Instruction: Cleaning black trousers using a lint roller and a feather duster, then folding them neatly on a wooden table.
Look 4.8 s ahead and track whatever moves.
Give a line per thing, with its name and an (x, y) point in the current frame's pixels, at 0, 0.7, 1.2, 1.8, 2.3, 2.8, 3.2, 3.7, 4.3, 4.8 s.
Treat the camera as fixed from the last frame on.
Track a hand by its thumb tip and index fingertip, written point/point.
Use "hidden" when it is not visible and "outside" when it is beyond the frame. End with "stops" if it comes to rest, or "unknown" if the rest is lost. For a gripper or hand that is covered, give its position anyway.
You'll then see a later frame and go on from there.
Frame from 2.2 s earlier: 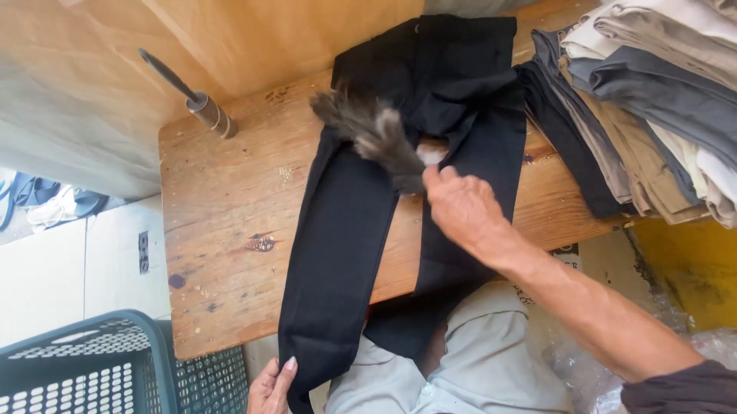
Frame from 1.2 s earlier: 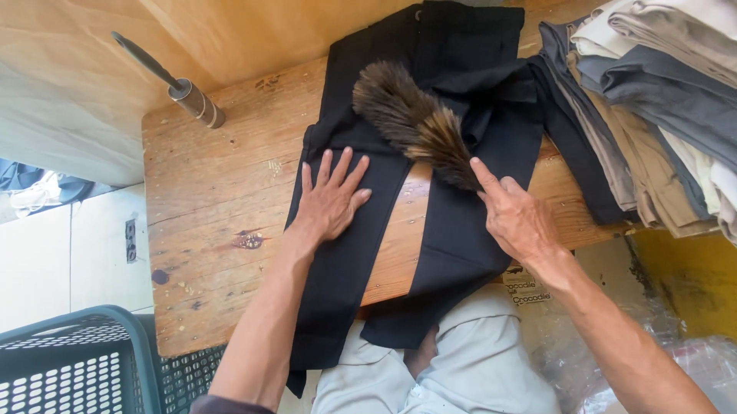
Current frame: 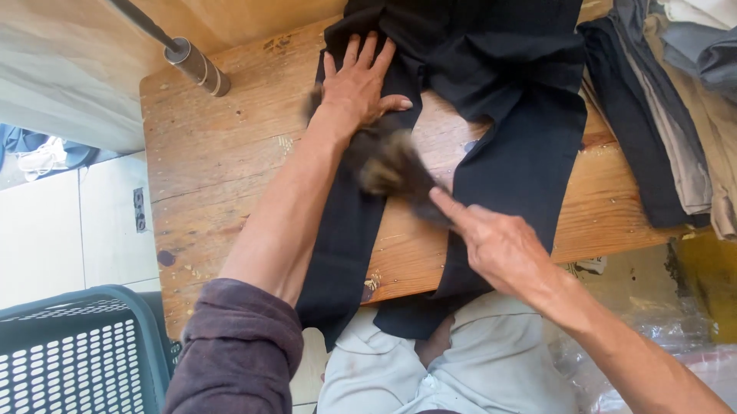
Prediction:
black trousers: (432, 63) (428, 71) (413, 83) (377, 120) (406, 108) (377, 124) (373, 102) (389, 92) (397, 82) (422, 97)
feather duster with green floral handle: (397, 173) (364, 324) (410, 306) (475, 167) (424, 413) (487, 166) (483, 164) (410, 191) (519, 269) (603, 292)
left hand: (406, 104)/(387, 42) (416, 91)/(390, 83) (337, 126)/(308, 99) (355, 89)/(337, 79) (380, 135)/(377, 114) (339, 151)/(327, 135) (350, 82)/(346, 72) (361, 80)/(349, 57) (321, 148)/(310, 127) (496, 292)/(473, 247)
right hand: (464, 237)/(432, 200) (444, 329)/(392, 315) (506, 322)/(466, 302) (530, 248)/(519, 206) (470, 393)/(433, 390) (538, 240)/(531, 204) (531, 255)/(522, 215) (464, 262)/(436, 231) (551, 362)/(542, 322) (557, 356)/(553, 353)

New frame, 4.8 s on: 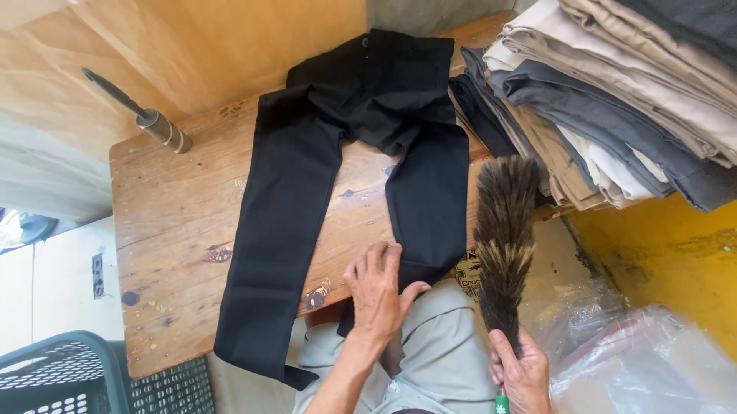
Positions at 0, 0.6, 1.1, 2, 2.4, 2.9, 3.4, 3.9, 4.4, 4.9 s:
black trousers: (334, 138) (336, 212) (308, 284) (310, 265) (305, 264) (309, 233) (333, 250) (345, 258) (360, 245) (366, 248)
feather duster with green floral handle: (503, 265) (500, 266) (490, 246) (448, 134) stops
left hand: (422, 280)/(395, 244) outside (220, 406)/(193, 401) (234, 235)/(221, 236) (227, 224)/(224, 238) (245, 154)/(240, 154) (385, 256)/(388, 247) (414, 253)/(406, 248) (366, 257)/(342, 224) (369, 260)/(344, 219)
right hand: (494, 336)/(492, 335) (488, 331)/(486, 322) (478, 316)/(477, 309) (325, 182)/(335, 154) (378, 203)/(394, 179) (410, 188)/(415, 185) (416, 173)/(418, 175) (406, 186)/(419, 178) (401, 175)/(406, 166) (352, 200)/(346, 196)

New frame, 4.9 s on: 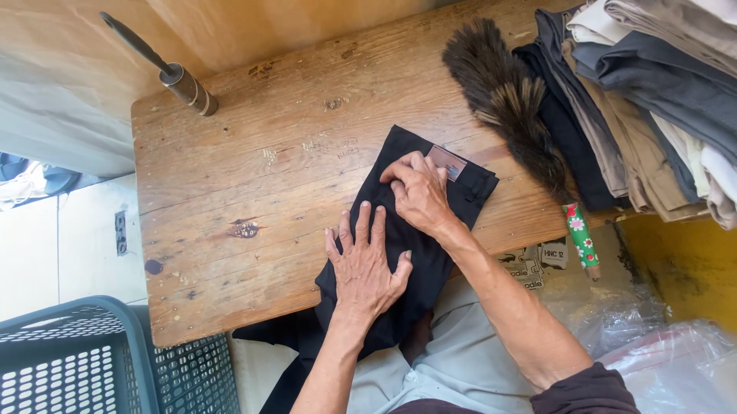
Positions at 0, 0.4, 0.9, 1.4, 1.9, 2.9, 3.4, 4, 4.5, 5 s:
black trousers: (403, 241) (400, 241) (398, 239) (396, 239) (395, 239) (390, 262) (382, 246) (377, 221) (372, 212) (377, 220)
left hand: (407, 257)/(383, 208) (409, 239)/(375, 193) (410, 239)/(373, 191) (409, 239)/(372, 192) (410, 239)/(373, 192) (342, 258)/(341, 252) (318, 234)/(317, 233) (300, 228)/(294, 221) (312, 255)/(301, 247) (329, 329)/(328, 311)
right hand: (391, 186)/(385, 182) (388, 187)/(383, 186) (391, 186)/(384, 185) (382, 178)/(383, 169) (382, 178)/(382, 168) (427, 162)/(456, 158) (423, 131)/(456, 126) (429, 101)/(455, 99) (389, 129)/(404, 99) (369, 179)/(375, 141)

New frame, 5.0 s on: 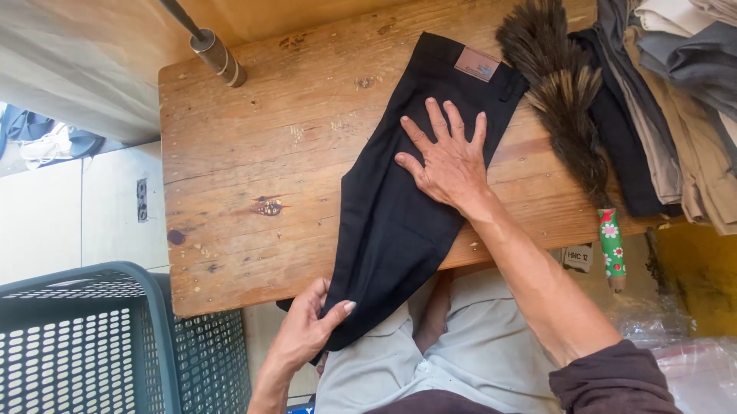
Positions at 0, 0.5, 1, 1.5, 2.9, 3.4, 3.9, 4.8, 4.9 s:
black trousers: (403, 201) (402, 192) (388, 193) (401, 190) (380, 193) (383, 191) (402, 131) (403, 146) (401, 151)
left hand: (346, 308)/(346, 290) (333, 302)/(326, 287) (291, 303)/(295, 298) (325, 328)/(334, 316) (302, 350)/(299, 341) (320, 331)/(311, 298) (355, 129)/(321, 86) (364, 176)/(367, 180) (366, 169)/(372, 172)
right hand: (398, 158)/(407, 118) (399, 135)/(411, 98) (400, 132)/(411, 95) (393, 141)/(405, 97) (344, 128)/(342, 104) (368, 216)/(363, 176) (460, 132)/(460, 118) (423, 181)/(424, 167) (421, 184)/(418, 162)

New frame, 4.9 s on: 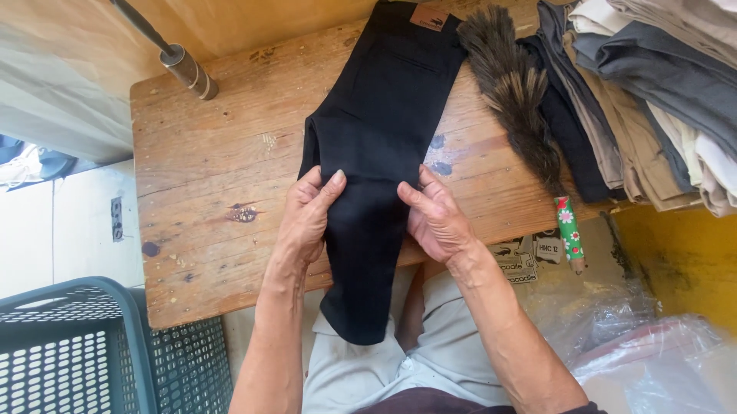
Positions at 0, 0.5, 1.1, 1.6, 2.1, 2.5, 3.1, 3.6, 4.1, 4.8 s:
black trousers: (371, 155) (371, 168) (376, 156) (376, 153) (373, 156) (373, 158) (373, 160) (377, 158) (376, 169) (377, 162)
left hand: (340, 174)/(346, 177) (320, 200)/(339, 191) (351, 209)/(355, 202) (358, 187)/(358, 180) (356, 192)/(356, 183) (325, 232)/(309, 212) (330, 243)/(306, 229) (324, 352)/(304, 330) (331, 306)/(350, 305) (339, 308)/(351, 297)
right hand: (390, 185)/(388, 165) (408, 209)/(395, 203) (409, 202)/(423, 194) (380, 221)/(377, 211) (348, 242)/(344, 234) (356, 228)/(352, 224) (356, 226)/(354, 222) (363, 226)/(357, 221) (369, 226)/(361, 221) (376, 377)/(332, 283)

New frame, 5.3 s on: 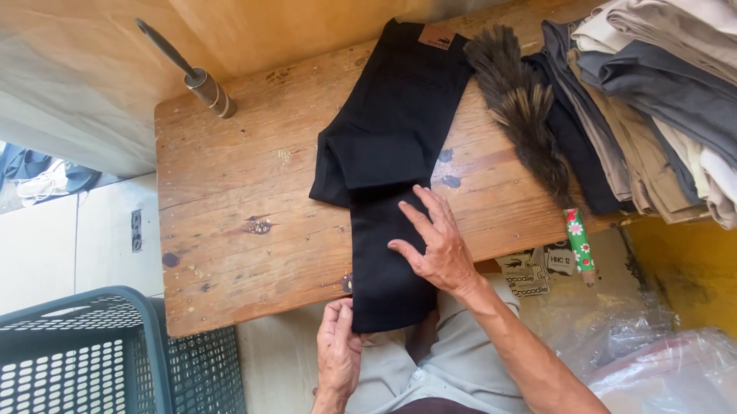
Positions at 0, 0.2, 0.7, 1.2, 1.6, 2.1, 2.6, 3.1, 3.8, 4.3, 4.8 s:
black trousers: (389, 167) (386, 164) (386, 172) (388, 170) (388, 207) (358, 204) (366, 171) (351, 171) (347, 173) (348, 174) (352, 169)
feather duster with green floral handle: (530, 124) (530, 124) (530, 124) (526, 119) (420, 175) (444, 163) (446, 74) (434, 76) (430, 74) stops
left hand: (348, 310)/(356, 303) (360, 310)/(369, 307) (384, 325)/(381, 316) (381, 316)/(367, 296) (376, 312)/(358, 283) (292, 383)/(281, 347) (348, 214)/(336, 193) (410, 112)/(406, 81) (394, 107)/(391, 96) (410, 112)/(408, 91) (425, 133)/(427, 113)
right hand: (392, 245)/(402, 204) (409, 227)/(421, 198) (408, 234)/(413, 210) (535, 170)/(547, 138) (499, 193)/(473, 172) (505, 184)/(485, 167) (473, 124)/(469, 102) (454, 110)/(455, 88) stops

